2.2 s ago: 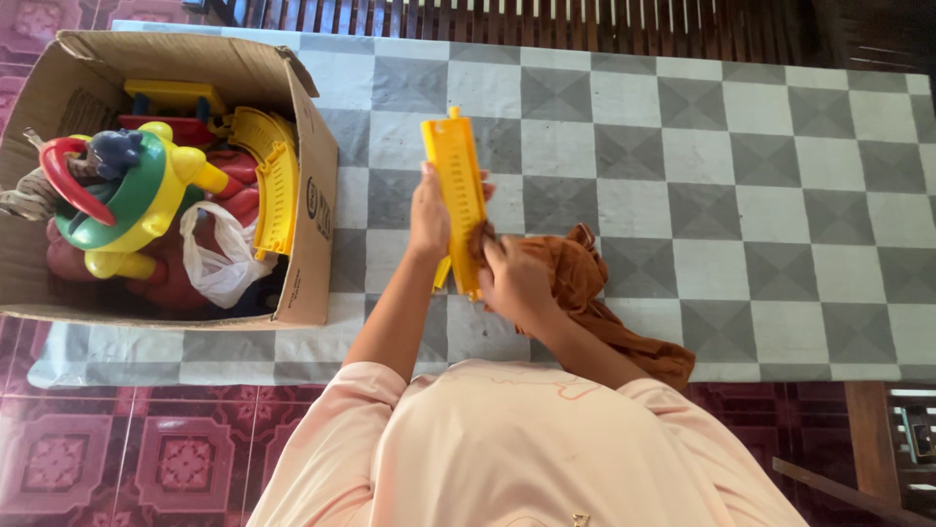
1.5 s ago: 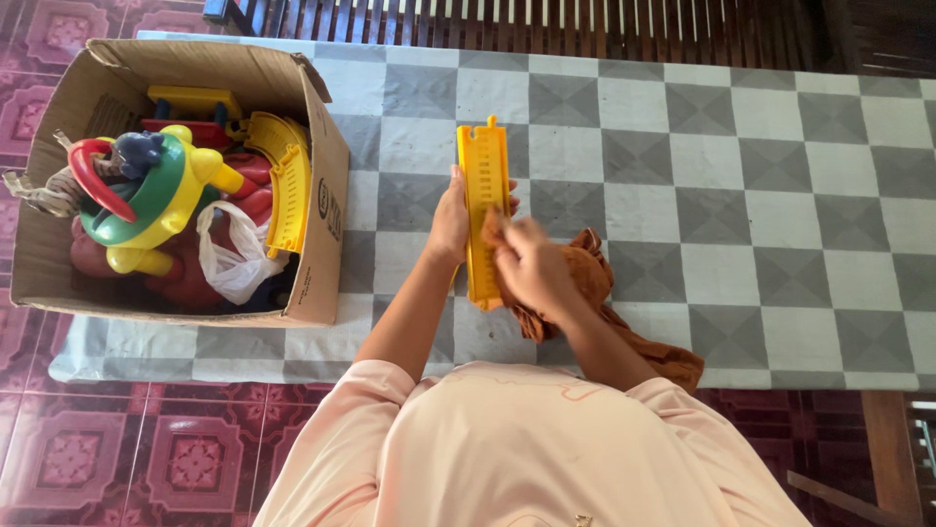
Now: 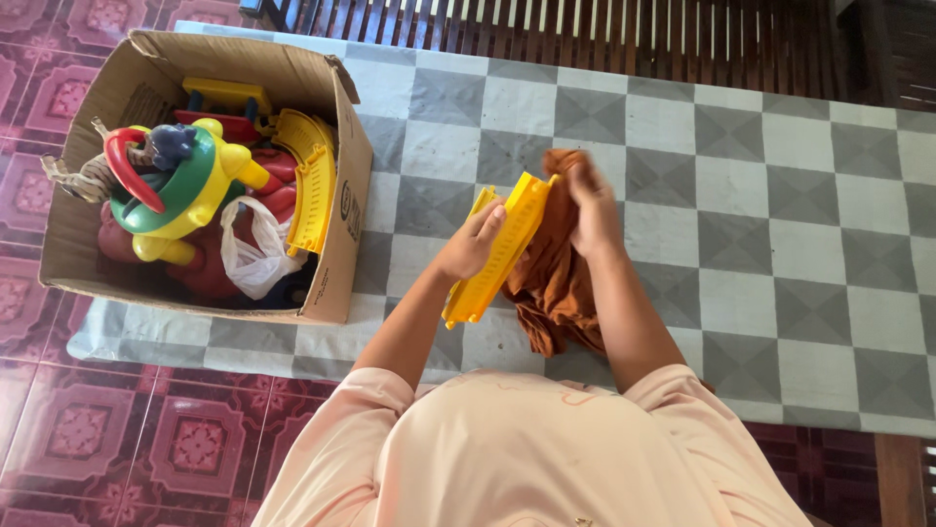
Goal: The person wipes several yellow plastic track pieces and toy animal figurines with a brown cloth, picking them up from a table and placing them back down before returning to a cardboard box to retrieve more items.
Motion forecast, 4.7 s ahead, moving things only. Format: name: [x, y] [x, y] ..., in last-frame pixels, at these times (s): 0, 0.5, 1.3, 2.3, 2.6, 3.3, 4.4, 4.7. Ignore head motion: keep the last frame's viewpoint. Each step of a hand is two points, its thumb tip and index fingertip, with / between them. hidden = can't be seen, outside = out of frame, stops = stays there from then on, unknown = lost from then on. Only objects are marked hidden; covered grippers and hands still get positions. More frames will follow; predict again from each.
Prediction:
straight yellow track piece: [500, 249] [505, 251] [499, 215] [479, 199] [498, 212] [485, 217] [492, 264] [492, 264]
brown cloth: [554, 263] [554, 275] [580, 290] [559, 296] [552, 282] [565, 291] [606, 310] [608, 314]
left hand: [500, 211]/[521, 212] [517, 217]/[527, 216] [472, 179]/[505, 181] [480, 205]/[477, 194] [499, 223]/[496, 208] [476, 208]/[470, 187] [483, 222]/[480, 206] [352, 172]/[311, 149]
right hand: [578, 167]/[561, 163] [584, 178]/[561, 180] [490, 259]/[504, 225] [525, 262]/[538, 253] [539, 234]/[552, 210] [511, 320]/[501, 313] [548, 315]/[542, 311] [529, 320]/[525, 317]

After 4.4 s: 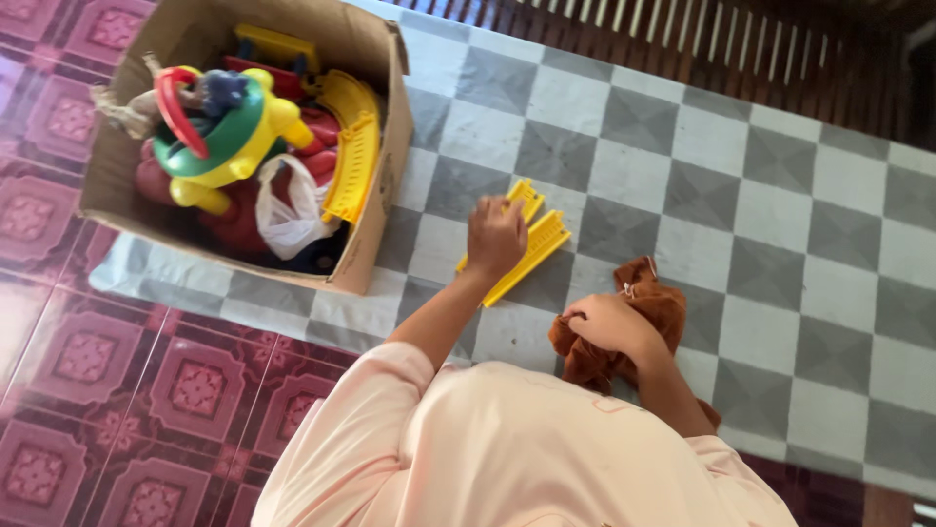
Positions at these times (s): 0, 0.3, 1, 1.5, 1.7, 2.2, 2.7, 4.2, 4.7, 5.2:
curved yellow track piece: [352, 168] [352, 168] [423, 159] [479, 152] [530, 202] [519, 237] [534, 203] [513, 198] [514, 204] [519, 213]
brown cloth: [632, 325] [633, 329] [635, 329] [582, 280] [565, 260] [550, 291] [560, 297] [559, 291] [582, 299] [578, 301]
left hand: [522, 217]/[522, 200] [403, 145]/[366, 115] [402, 158]/[345, 171] [433, 147]/[485, 175] [485, 182]/[540, 202] [494, 201]/[537, 216] [499, 186]/[533, 188] [529, 211]/[528, 197] [479, 183]/[531, 184] [489, 181]/[543, 185]
right hand: [572, 320]/[565, 315] [552, 322]/[547, 319] [557, 321]/[553, 318] [601, 237]/[589, 216] [599, 189]/[604, 164] [549, 204]/[541, 183] [509, 263]/[516, 258] [591, 232]/[593, 211] [509, 267]/[510, 235] [511, 256]/[512, 226]

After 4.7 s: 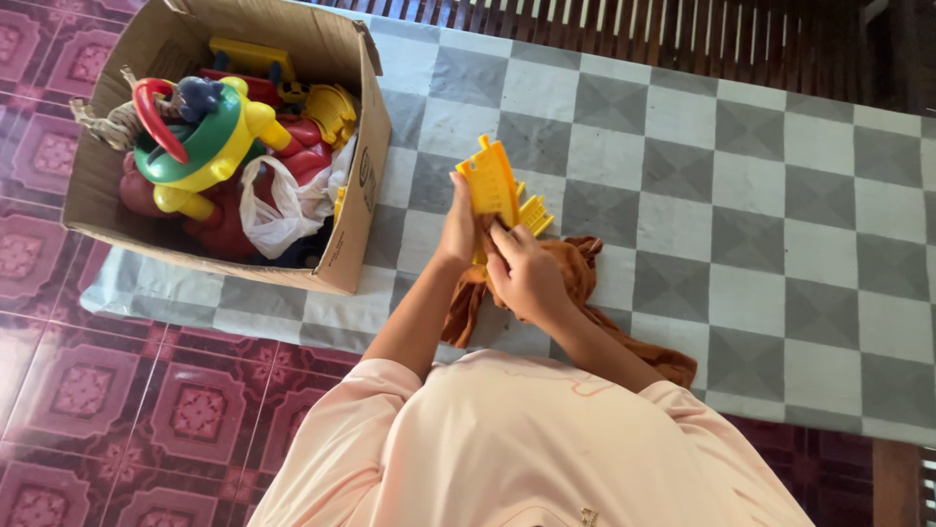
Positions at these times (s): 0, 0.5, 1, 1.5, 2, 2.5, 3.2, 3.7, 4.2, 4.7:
curved yellow track piece: [491, 193] [496, 201] [504, 218] [498, 209] [508, 212] [519, 227] [531, 238] [526, 226] [512, 225] [502, 205]
brown cloth: [565, 278] [561, 280] [531, 295] [551, 283] [534, 294] [544, 274] [556, 282] [542, 299] [541, 279] [553, 277]
left hand: [455, 176]/[506, 174] [465, 173]/[518, 174] [481, 172]/[531, 181] [466, 159]/[526, 168] [478, 165]/[535, 182] [537, 218]/[539, 191] [535, 236]/[536, 217] [530, 207]/[540, 176] [497, 197]/[517, 186] [477, 188]/[498, 178]
right hand: [491, 254]/[489, 222] [492, 243]/[490, 214] [513, 221]/[506, 194] [556, 223]/[533, 202] [531, 241]/[511, 222] [561, 190]/[555, 168] [571, 174]/[553, 171] [539, 200]/[551, 200] [537, 208]/[538, 194] [499, 276]/[496, 256]

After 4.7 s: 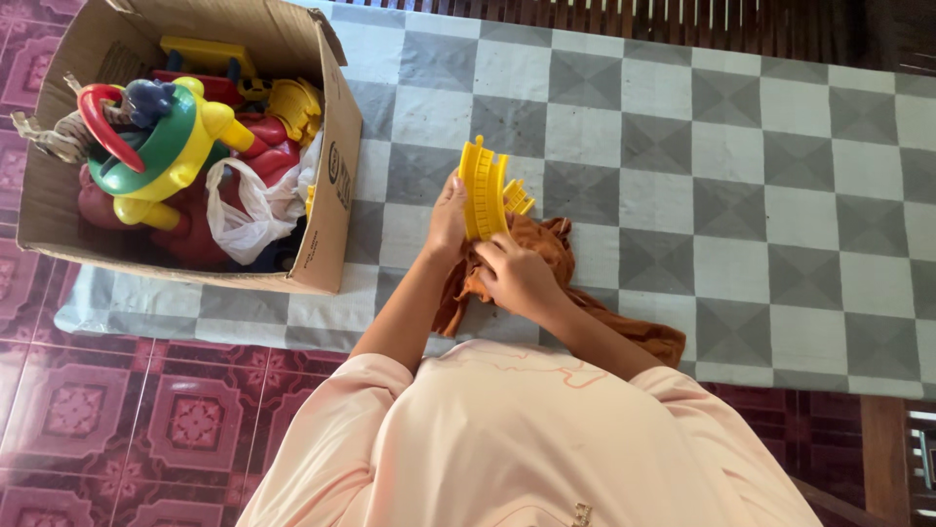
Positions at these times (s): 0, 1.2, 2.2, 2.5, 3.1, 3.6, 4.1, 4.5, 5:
curved yellow track piece: [484, 193] [498, 201] [469, 206] [470, 209] [503, 221] [479, 252] stops
curved yellow track piece: [294, 108] [294, 108] [294, 108] [294, 108] [294, 108] [294, 108] [294, 108] [296, 93] [322, 100]
brown cloth: [541, 263] [549, 276] [539, 284] [656, 292] [650, 297] [609, 296] [607, 294] [611, 292] [599, 277]
left hand: [457, 177]/[478, 165] [482, 189]/[505, 213] [475, 185]/[470, 189] [469, 193]/[460, 205] [509, 232]/[492, 233] [488, 181]/[482, 171] [319, 102]/[311, 99] [312, 100]/[295, 96] [289, 70]/[282, 93]
right hand: [486, 266]/[482, 246] [491, 219]/[497, 214] [587, 298]/[578, 287] [749, 273]/[752, 257] [685, 247]/[690, 228] [591, 246]/[583, 230] [564, 251]/[557, 235] [565, 257]/[557, 242] [574, 225]/[567, 205]

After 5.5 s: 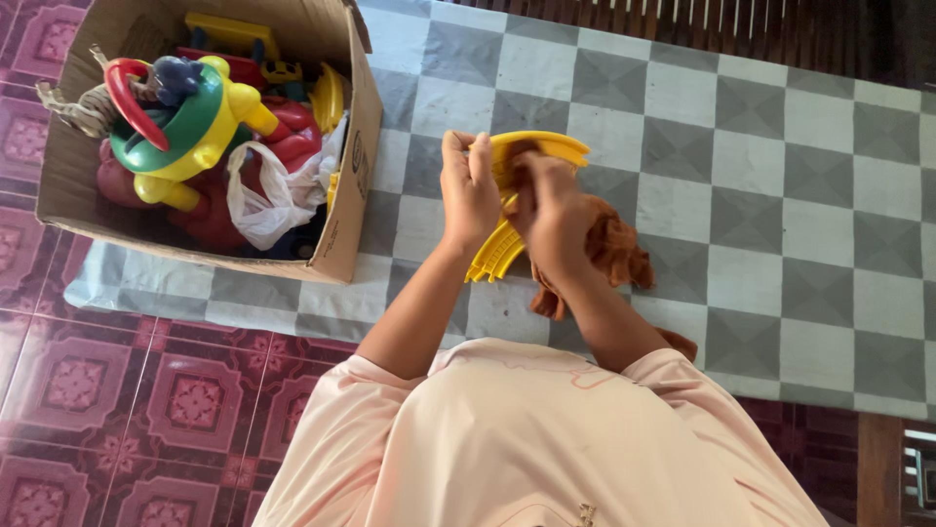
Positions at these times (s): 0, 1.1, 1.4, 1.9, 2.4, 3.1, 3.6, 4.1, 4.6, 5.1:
curved yellow track piece: [532, 149] [543, 159] [540, 173] [537, 169] [541, 181] [532, 173] [510, 178] [528, 212] [525, 205] [528, 184]
brown cloth: [600, 252] [602, 261] [587, 264] [586, 257] [559, 258] [551, 249] [584, 254] [598, 260] stops
left hand: [481, 140]/[482, 153] [484, 168]/[491, 180] [479, 168]/[482, 186] [477, 167]/[479, 183] [485, 174]/[486, 187] [463, 166]/[471, 183] [493, 145]/[544, 154] [517, 179]/[550, 183] [510, 180]/[539, 175] [500, 171]/[541, 172]
right hand: [524, 178]/[525, 157] [550, 175]/[549, 151] [531, 190]/[523, 171] [523, 194]/[520, 177] [598, 163]/[601, 155] [609, 163]/[599, 157] [498, 257]/[500, 220] [541, 176]/[551, 163] [536, 198]/[539, 173] [509, 246]/[502, 225]

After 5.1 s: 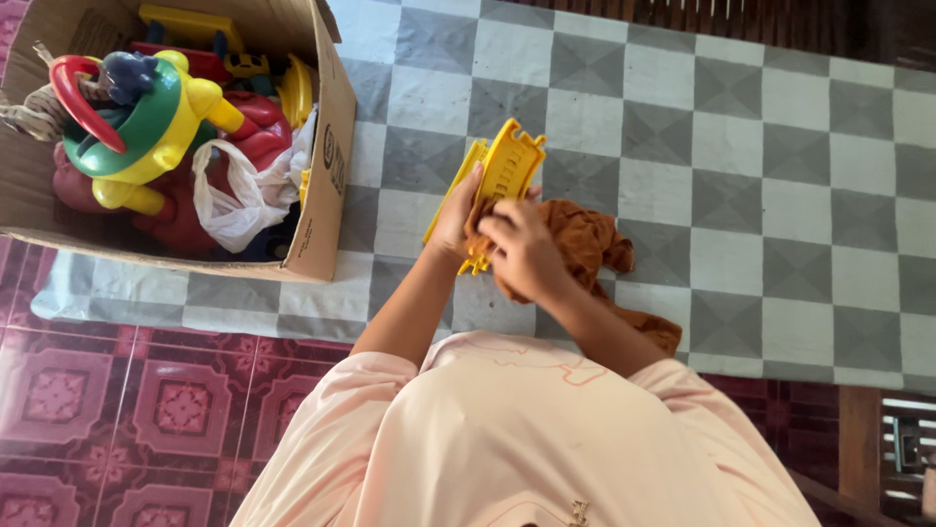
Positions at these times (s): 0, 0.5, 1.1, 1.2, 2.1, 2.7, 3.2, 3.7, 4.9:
curved yellow track piece: [506, 179] [506, 174] [512, 205] [505, 209] [507, 228] [518, 205] [506, 183] [503, 164] [499, 200]
brown cloth: [576, 249] [579, 251] [555, 255] [574, 255] [560, 264] [559, 239] [560, 236] hidden [551, 282]
left hand: [478, 165]/[520, 164] [474, 162]/[511, 155] [493, 180]/[528, 171] [494, 176]/[521, 168] [504, 191]/[535, 173] [508, 179]/[545, 199] [511, 171]/[525, 185] [514, 165]/[513, 169] [492, 182]/[517, 175]
right hand: [492, 242]/[483, 222] [491, 244]/[484, 223] [549, 178]/[552, 156] [516, 192]/[518, 167] [538, 188]/[541, 145] [580, 153]/[585, 152] [594, 165]/[592, 152] unknown

